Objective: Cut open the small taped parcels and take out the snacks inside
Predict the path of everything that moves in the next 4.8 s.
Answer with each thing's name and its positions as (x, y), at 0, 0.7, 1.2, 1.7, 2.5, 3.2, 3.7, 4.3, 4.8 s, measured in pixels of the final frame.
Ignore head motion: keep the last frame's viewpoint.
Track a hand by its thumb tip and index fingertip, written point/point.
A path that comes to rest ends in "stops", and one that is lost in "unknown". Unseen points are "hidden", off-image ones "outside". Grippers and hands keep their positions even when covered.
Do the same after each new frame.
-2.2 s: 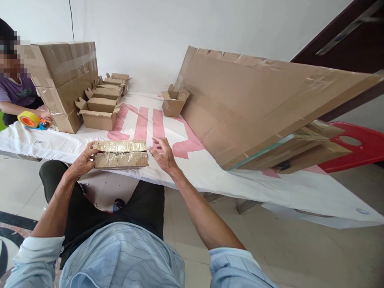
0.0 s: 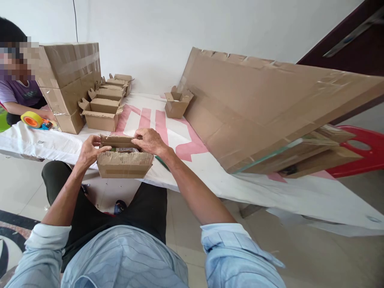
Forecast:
left hand: (111, 147)/(102, 140) (110, 134)/(106, 135) (114, 133)/(108, 133) unknown
right hand: (134, 141)/(135, 143) (133, 133)/(131, 135) (125, 132)/(123, 132) (122, 134)/(120, 137) stops

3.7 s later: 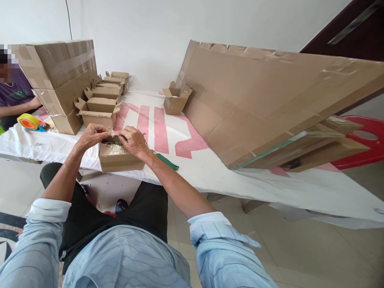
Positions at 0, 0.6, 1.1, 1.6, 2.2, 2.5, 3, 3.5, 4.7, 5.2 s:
small taped cardboard parcel: (120, 155) (120, 155) (120, 155) (120, 155) (120, 156) (120, 154) (120, 155) (120, 154) (123, 148) (126, 146)
scrap of clear tape: (112, 133) (111, 128) (110, 127) (108, 126) (89, 122) (87, 134) (91, 140) (92, 131) (125, 138) (127, 136)
left hand: (111, 135)/(106, 139) (110, 131)/(106, 134) (109, 131)/(106, 134) (108, 130)/(107, 133) (93, 122)/(86, 125) (89, 134)/(86, 133) (90, 140)/(91, 138) (92, 133)/(93, 129) (125, 138)/(125, 141) (130, 138)/(131, 138)
right hand: (118, 135)/(117, 138) (120, 135)/(118, 138) (121, 135)/(118, 138) (120, 135)/(118, 139) (121, 137)/(117, 139) (121, 134)/(117, 135) (123, 142)/(116, 144) (123, 142)/(120, 147) (125, 138)/(126, 144) (127, 133)/(127, 140)

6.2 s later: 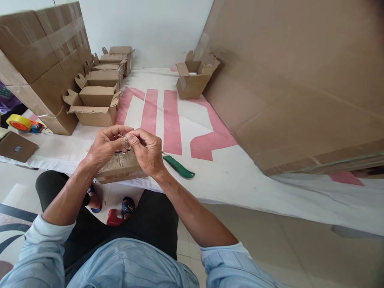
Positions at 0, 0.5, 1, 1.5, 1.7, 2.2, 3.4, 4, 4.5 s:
small taped cardboard parcel: (120, 167) (120, 167) (120, 167) (120, 167) (120, 167) (120, 167) (117, 157) (118, 158) (119, 162)
scrap of clear tape: (126, 142) (125, 142) (127, 140) (129, 139) (134, 140) hidden hidden hidden hidden
left hand: (137, 139)/(134, 134) (135, 143)/(134, 135) (135, 147)/(131, 130) (132, 139)/(131, 139) (137, 140)/(134, 137) (98, 132)/(98, 134) (90, 138)/(90, 142) (94, 144)/(95, 144) (90, 147)/(95, 148)
right hand: (125, 133)/(125, 142) (125, 134)/(127, 145) (127, 129)/(130, 141) (128, 133)/(123, 142) (127, 132)/(125, 145) (133, 142)/(130, 142) (137, 156)/(132, 153) (139, 153)/(138, 157) (137, 166)/(135, 168)

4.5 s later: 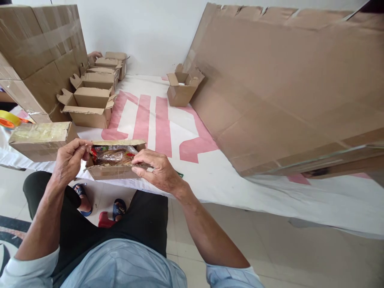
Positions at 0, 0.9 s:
left hand: (86, 147)/(91, 148) (71, 162)/(76, 164)

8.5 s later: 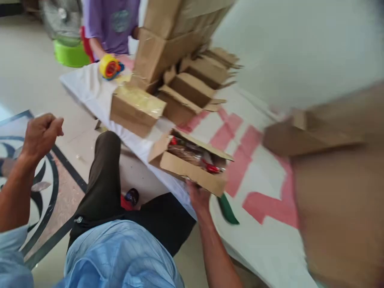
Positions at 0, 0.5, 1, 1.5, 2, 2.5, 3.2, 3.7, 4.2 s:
small taped cardboard parcel: hidden (197, 156) (199, 152) (208, 162) (196, 164) (194, 164) (197, 165) (201, 168) (201, 169)
red and clear snack packet: hidden (191, 148) (188, 145) (182, 147) (182, 147) (182, 147) (183, 148) (184, 151) (184, 152)
left hand: (63, 120)/(64, 132) (173, 137)/(174, 136) (176, 154)/(188, 115) (167, 158)/(182, 121) (166, 161)/(177, 124) (166, 161)/(178, 122) (169, 163)/(178, 120) (169, 165)/(179, 122) (170, 167)/(180, 125)

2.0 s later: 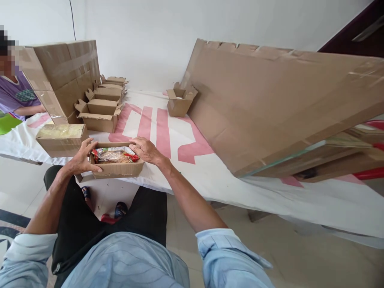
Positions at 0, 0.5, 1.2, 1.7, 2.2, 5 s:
small taped cardboard parcel: (116, 162) (115, 163) (115, 162) (115, 163) (115, 164) (125, 163)
red and clear snack packet: (115, 155) (115, 155) (112, 156) (113, 157) (112, 158) (107, 166)
left hand: (102, 172)/(100, 143) (104, 171)/(100, 142) (106, 171)/(98, 140) (106, 173)/(99, 141) (105, 174)/(100, 143) (83, 164)/(102, 157)
right hand: (129, 146)/(126, 144) (119, 160)/(122, 155) (120, 154)/(120, 155) (124, 157)/(120, 159) (123, 160)/(119, 159) (117, 139)/(113, 134)

